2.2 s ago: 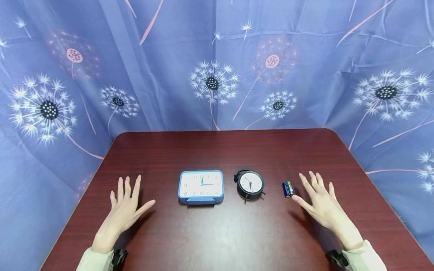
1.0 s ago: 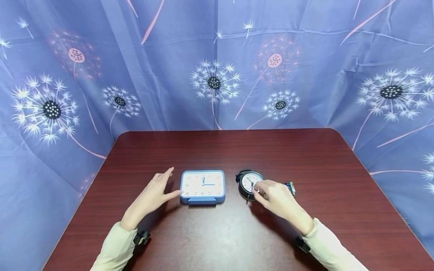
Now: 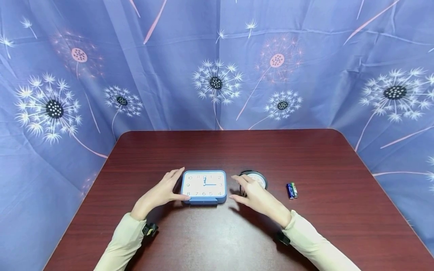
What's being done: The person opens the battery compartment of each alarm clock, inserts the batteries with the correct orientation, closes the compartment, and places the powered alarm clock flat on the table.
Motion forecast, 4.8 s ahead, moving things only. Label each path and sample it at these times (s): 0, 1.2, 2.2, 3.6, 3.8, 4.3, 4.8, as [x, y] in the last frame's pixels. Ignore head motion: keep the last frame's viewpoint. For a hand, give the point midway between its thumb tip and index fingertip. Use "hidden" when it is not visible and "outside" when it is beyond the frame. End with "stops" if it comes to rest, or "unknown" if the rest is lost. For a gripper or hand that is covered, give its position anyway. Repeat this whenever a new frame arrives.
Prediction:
right hand: [233, 187] [223, 185] stops

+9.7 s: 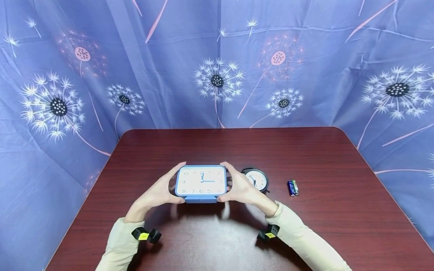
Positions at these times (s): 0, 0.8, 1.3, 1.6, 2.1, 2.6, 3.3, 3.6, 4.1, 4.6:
blue rectangular alarm clock: [201, 184] [201, 180] [201, 180] [200, 179] [200, 178] stops
left hand: [188, 182] [185, 179] [185, 181] [186, 181] [190, 178] [190, 174] [188, 171] [189, 173] stops

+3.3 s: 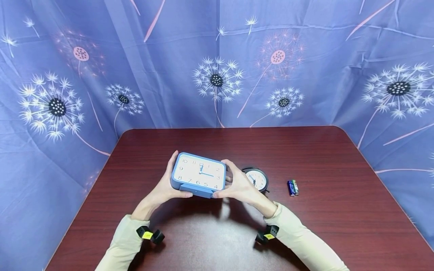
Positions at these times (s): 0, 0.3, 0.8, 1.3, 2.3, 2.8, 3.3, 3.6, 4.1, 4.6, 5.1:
right hand: [218, 179] [218, 179] [217, 181] [216, 183] [215, 186] [214, 187] stops

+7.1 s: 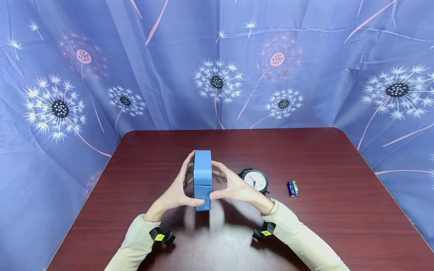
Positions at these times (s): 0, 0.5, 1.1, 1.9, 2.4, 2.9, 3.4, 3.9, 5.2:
left hand: [201, 176] [203, 176] [204, 177] [205, 177] [206, 179] [207, 180] [208, 181] [208, 182] [201, 179]
right hand: [209, 177] [210, 177] [216, 168] [218, 170] [218, 174] [217, 177] [216, 178] [216, 180] [220, 177]

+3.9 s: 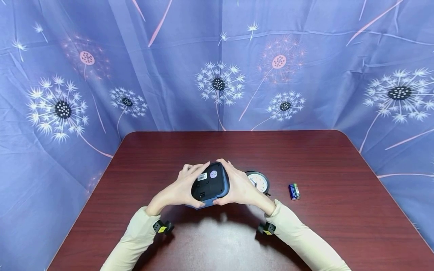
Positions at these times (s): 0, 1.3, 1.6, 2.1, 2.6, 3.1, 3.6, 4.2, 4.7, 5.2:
left hand: [209, 184] [202, 181] [197, 180] [194, 180] [194, 182] [194, 183] [194, 185] stops

